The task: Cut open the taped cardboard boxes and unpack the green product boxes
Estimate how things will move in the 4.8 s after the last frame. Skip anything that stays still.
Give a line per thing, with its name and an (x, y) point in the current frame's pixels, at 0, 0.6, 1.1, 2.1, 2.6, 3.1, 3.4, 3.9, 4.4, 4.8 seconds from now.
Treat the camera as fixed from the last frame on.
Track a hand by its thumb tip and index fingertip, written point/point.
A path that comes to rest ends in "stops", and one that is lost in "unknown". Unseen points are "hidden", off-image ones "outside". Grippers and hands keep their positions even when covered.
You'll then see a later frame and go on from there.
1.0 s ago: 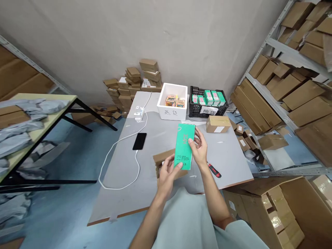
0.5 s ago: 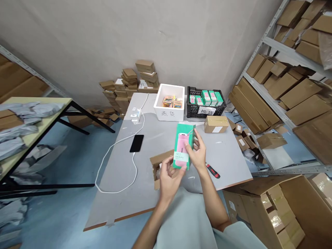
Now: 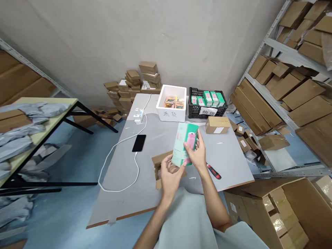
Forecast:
green product box: (185, 145) (185, 145) (187, 147) (172, 163) (186, 151) (198, 135) (201, 98) (203, 97) (203, 97) hidden
open cardboard box with packing paper: (161, 168) (161, 168) (161, 168) (161, 168) (161, 168) (161, 168) (161, 168) (161, 168) (174, 166) (147, 196)
left hand: (185, 162)/(174, 156) (188, 162)/(176, 154) (183, 165)/(178, 157) (168, 151)/(172, 152) (188, 159)/(180, 151) (200, 137)/(195, 134) (205, 101)/(200, 100) (165, 151)/(161, 150) (166, 177)/(160, 174) (140, 221)/(131, 213)
right hand: (185, 142)/(195, 129) (187, 144)/(192, 132) (187, 145)/(191, 133) (173, 175)/(171, 170) (187, 147)/(192, 138) (204, 138)/(201, 135) (208, 100)/(206, 101) (203, 151)/(202, 154) (185, 165)/(184, 166) (157, 194)/(167, 198)

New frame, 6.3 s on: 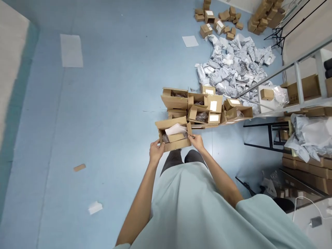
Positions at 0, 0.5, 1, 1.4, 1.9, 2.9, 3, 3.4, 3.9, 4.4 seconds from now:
open cardboard box with packing paper: (174, 133) (174, 117) (176, 115) (176, 115) (176, 115) hidden hidden hidden hidden hidden
left hand: (163, 142)/(162, 140) (164, 119)/(164, 119) (165, 121)/(162, 120) (169, 129)/(168, 131) (232, 194)/(218, 185) outside outside outside outside outside
right hand: (188, 135)/(187, 138) (182, 117)/(181, 120) (182, 118)/(183, 118) (188, 130)/(188, 130) (233, 199)/(229, 188) outside outside outside outside outside

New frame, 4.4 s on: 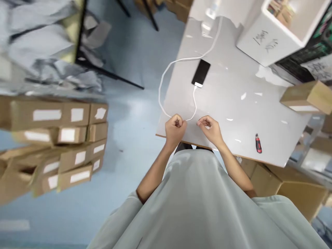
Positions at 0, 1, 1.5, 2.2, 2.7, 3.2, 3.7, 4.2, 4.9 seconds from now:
left hand: (186, 123)/(178, 127) (203, 80)/(193, 64) (203, 83)/(189, 68) (201, 77)/(190, 58) (200, 96)/(187, 81) (201, 85)/(186, 69) (203, 90)/(189, 74) (202, 91)/(187, 77) (197, 127)/(199, 118)
right hand: (196, 122)/(199, 124) (213, 99)/(212, 99) (212, 99)/(212, 99) (213, 99)/(212, 99) (212, 99)/(212, 99) (213, 99)/(212, 99) (212, 99)/(211, 99) (213, 99)/(212, 99) (219, 118)/(218, 117)

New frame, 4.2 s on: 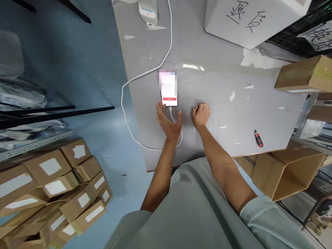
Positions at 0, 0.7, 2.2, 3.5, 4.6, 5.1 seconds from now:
pair of small taped cardboard boxes: hidden hidden hidden (290, 167) (261, 145) (269, 150)
left hand: (181, 111)/(154, 101) (189, 169)/(187, 161) (282, 182)/(289, 179) (282, 171)/(284, 169) (258, 142)/(257, 137) (265, 146)/(261, 142)
right hand: (197, 107)/(196, 106) (212, 135)/(210, 132) (285, 191)/(281, 188) (280, 175)/(277, 173) (256, 148)/(251, 149) (265, 153)/(259, 153)

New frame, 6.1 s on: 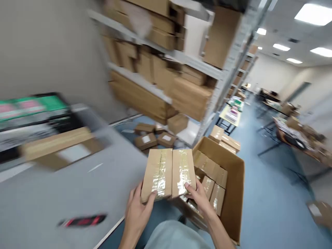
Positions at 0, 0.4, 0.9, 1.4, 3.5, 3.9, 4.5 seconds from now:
pair of small taped cardboard boxes: (169, 174) outside outside outside stops
pair of larger taped cardboard boxes: (203, 163) (203, 163) (203, 163) (203, 163) (214, 175) (134, 176) outside
left hand: (152, 190)/(146, 179) outside unknown
right hand: (184, 184)/(184, 176) outside outside (116, 229)/(126, 213) (230, 192)/(227, 189) (157, 193)/(160, 179) outside/(38, 235)

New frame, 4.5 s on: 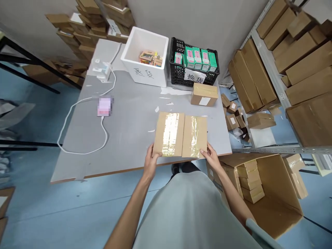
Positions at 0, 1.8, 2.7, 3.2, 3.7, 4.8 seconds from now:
pair of small taped cardboard boxes: (183, 135) (183, 135) (179, 121) (175, 97) stops
pair of larger taped cardboard boxes: (181, 136) (138, 91) stops
taped cardboard box with white label: (204, 95) (204, 95) (204, 95) (204, 95) (200, 96) (208, 117)
left hand: (160, 150)/(158, 140) (119, 89)/(119, 88) (169, 133)/(166, 128) (168, 112)/(162, 108) (186, 133)/(183, 132) (164, 139)/(164, 137)
right hand: (201, 149)/(202, 139) (150, 95)/(158, 94) (188, 128)/(190, 124) (187, 105)/(188, 101) (205, 97)/(214, 92) (202, 122)/(218, 118)

